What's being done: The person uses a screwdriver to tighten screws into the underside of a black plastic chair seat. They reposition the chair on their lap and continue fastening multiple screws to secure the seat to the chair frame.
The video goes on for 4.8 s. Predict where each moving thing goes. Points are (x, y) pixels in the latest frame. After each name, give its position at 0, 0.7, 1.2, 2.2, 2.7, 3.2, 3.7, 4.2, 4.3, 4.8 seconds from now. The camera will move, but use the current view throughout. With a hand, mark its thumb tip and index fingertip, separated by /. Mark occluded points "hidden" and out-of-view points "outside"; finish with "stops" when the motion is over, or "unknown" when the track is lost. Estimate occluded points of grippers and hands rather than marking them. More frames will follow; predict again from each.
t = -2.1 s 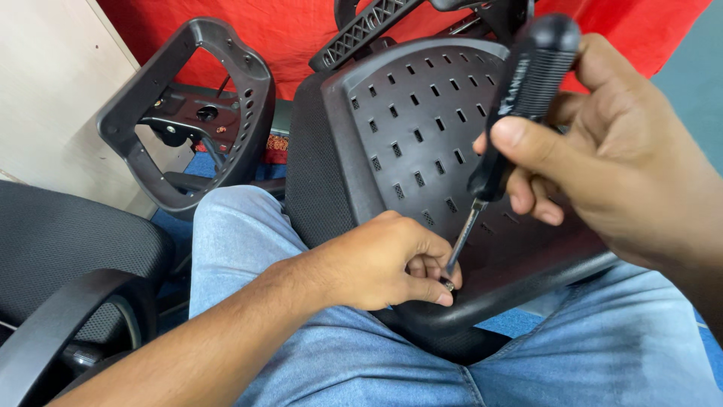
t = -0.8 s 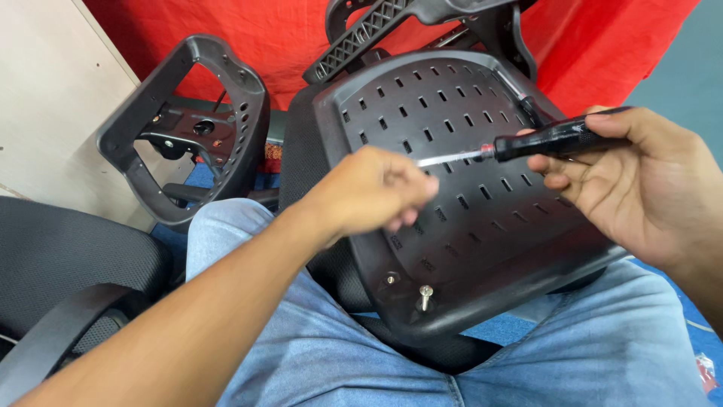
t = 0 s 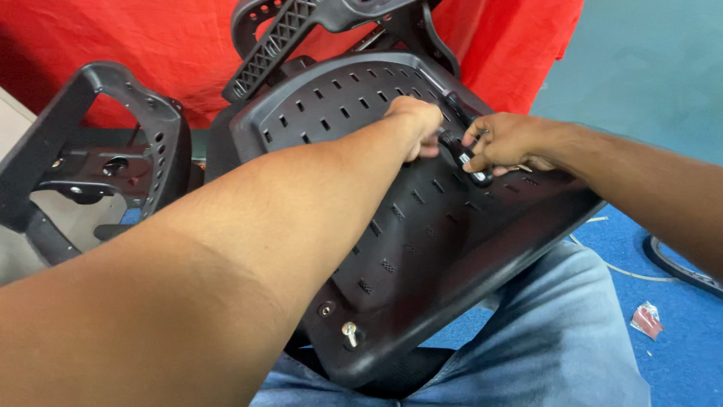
black screwdriver with ribbed handle: (455, 111) hidden hidden (484, 117) (449, 126) (430, 147) (368, 174) (365, 190) (363, 194) (363, 204)
silver screw: (350, 333) (350, 333) (350, 333) (350, 333) (350, 333) (350, 333) (350, 333) (351, 349) (348, 352) (328, 374)
left hand: (435, 115)/(436, 115) (462, 134)/(455, 131) (464, 135)/(466, 128) (479, 125)/(487, 91) (422, 165)/(434, 124) (379, 272)/(391, 253) (358, 303)/(365, 290) (359, 326)/(365, 297) (358, 334)/(364, 299) (358, 333)/(367, 311)
right hand: (466, 170)/(465, 148) (467, 141)/(468, 138) (471, 129)/(484, 129) (500, 105)/(495, 120) (476, 131)/(477, 95) (464, 82)/(459, 14) (366, 138)/(349, 61) (364, 158)/(346, 74) (369, 171)/(351, 83) (353, 200)/(340, 70)

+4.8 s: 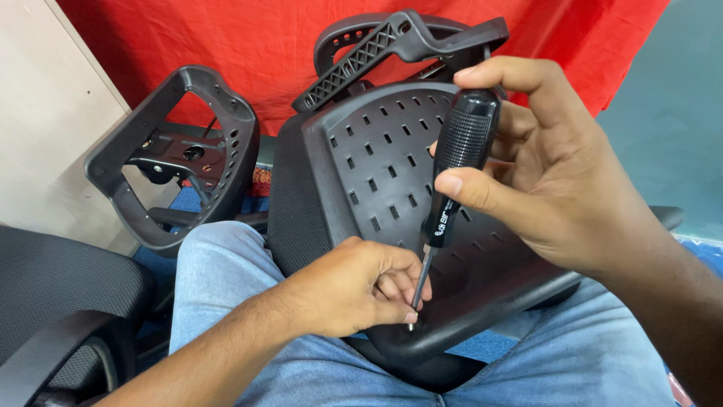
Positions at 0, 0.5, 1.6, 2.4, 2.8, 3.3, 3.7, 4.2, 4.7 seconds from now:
black screwdriver with ribbed handle: (448, 194) (444, 198) (457, 209) (447, 203) (447, 208) (451, 208) (455, 208) (453, 207) (458, 211)
left hand: (410, 317)/(419, 300) (409, 325)/(423, 308) (438, 267)/(452, 243) (439, 244)/(456, 230) (444, 252)/(444, 227) (437, 244)/(461, 226) (449, 250)/(457, 217) (442, 242)/(464, 225) (449, 252)/(458, 225)
right hand: (446, 187)/(460, 84) (475, 168)/(461, 84) (513, 141)/(507, 93) (490, 141)/(476, 103) (471, 155)/(474, 103) (492, 145)/(478, 106) (477, 168)/(485, 111) (490, 149)/(481, 104) (480, 157)/(491, 104)

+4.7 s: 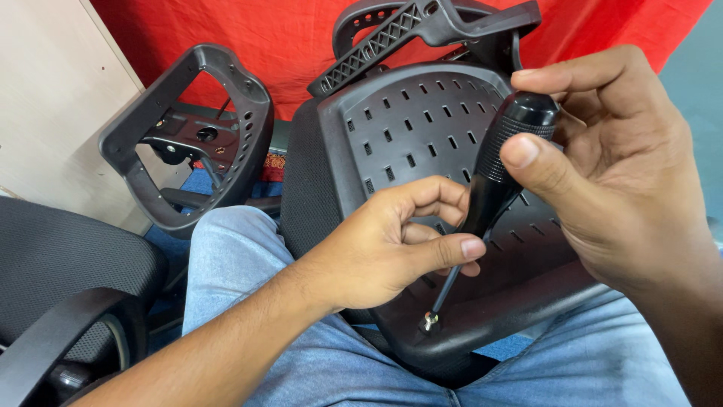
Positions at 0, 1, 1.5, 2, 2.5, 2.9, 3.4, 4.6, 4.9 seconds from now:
right hand: (514, 146)/(531, 88) (519, 147)/(548, 92) (541, 121)/(550, 83) (517, 145)/(526, 86) (543, 146)/(526, 88) (535, 150)/(533, 79) (539, 138)/(518, 87) (517, 160)/(526, 102) (562, 147)/(534, 97)

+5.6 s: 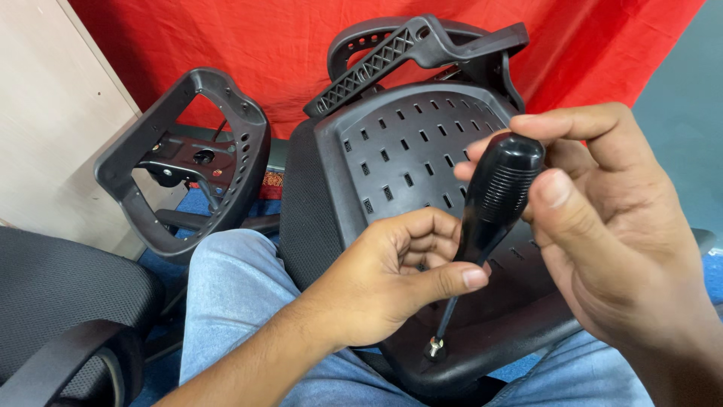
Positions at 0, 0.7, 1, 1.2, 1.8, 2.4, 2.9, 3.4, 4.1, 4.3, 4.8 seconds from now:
black screwdriver with ribbed handle: (482, 232) (481, 231) (483, 233) (482, 231) (481, 233) (485, 236) (488, 239) (492, 240) (490, 241) (492, 240) (497, 236)
left hand: (484, 279)/(477, 254) (488, 287)/(473, 248) (482, 284)/(476, 255) (477, 283)/(477, 258) (488, 294)/(460, 253) (480, 290)/(475, 256) (484, 291)/(470, 255) (476, 284)/(486, 255) (482, 291)/(487, 261) (480, 288)/(493, 265) (489, 285)/(482, 251)
right hand: (545, 180)/(529, 131) (513, 194)/(531, 129) (501, 206)/(521, 125) (559, 178)/(525, 129) (507, 201)/(518, 130) (559, 185)/(541, 130) (527, 196)/(536, 135) (551, 184)/(548, 139) (571, 190)/(547, 145) (566, 191)/(553, 138) (537, 197)/(557, 135)

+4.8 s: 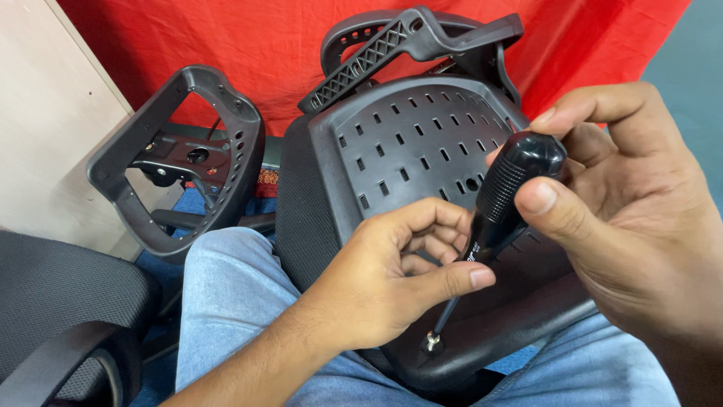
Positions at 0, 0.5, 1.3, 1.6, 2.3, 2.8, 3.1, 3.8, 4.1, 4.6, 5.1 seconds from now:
left hand: (484, 278)/(477, 244) (479, 274)/(494, 247) (483, 280)/(494, 240) (476, 274)/(494, 237) (486, 282)/(497, 249) (492, 285)/(474, 244) (480, 279)/(486, 243) (490, 289)/(475, 251) (484, 282)/(486, 259) (488, 286)/(493, 240) (482, 279)/(488, 253)
right hand: (531, 188)/(551, 125) (559, 172)/(543, 125) (588, 163)/(561, 120) (550, 180)/(544, 131) (573, 180)/(551, 127) (527, 192)/(539, 136) (583, 172)/(548, 133) (535, 187)/(537, 135) (569, 176)/(545, 134) (552, 184)/(562, 127) (579, 169)/(543, 136)

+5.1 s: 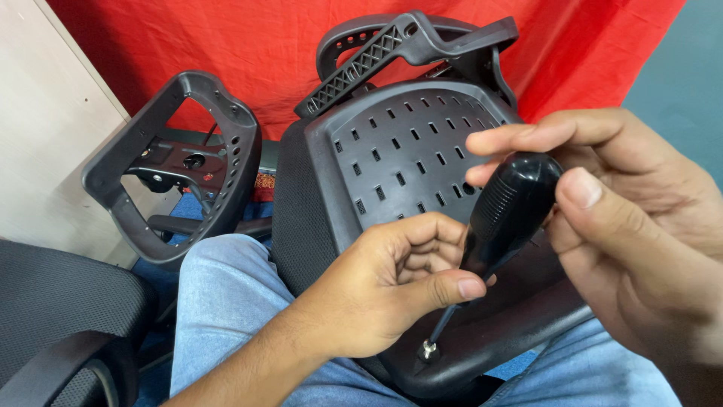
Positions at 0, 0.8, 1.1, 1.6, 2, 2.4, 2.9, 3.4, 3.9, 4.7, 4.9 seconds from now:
left hand: (479, 286)/(485, 260) (480, 295)/(484, 252) (472, 285)/(492, 261) (481, 290)/(478, 251) (472, 278)/(484, 252) (481, 288)/(470, 246) (467, 272)/(483, 247) (485, 291)/(472, 242) (475, 280)/(484, 242) (480, 282)/(475, 249) (473, 278)/(482, 242)
right hand: (573, 177)/(537, 144) (521, 205)/(524, 140) (569, 186)/(545, 122) (522, 201)/(529, 144) (561, 180)/(537, 119) (526, 199)/(522, 145) (561, 178)/(533, 129) (528, 189)/(525, 136) (560, 166)/(532, 127) (527, 186)/(518, 135) (550, 182)/(523, 128)

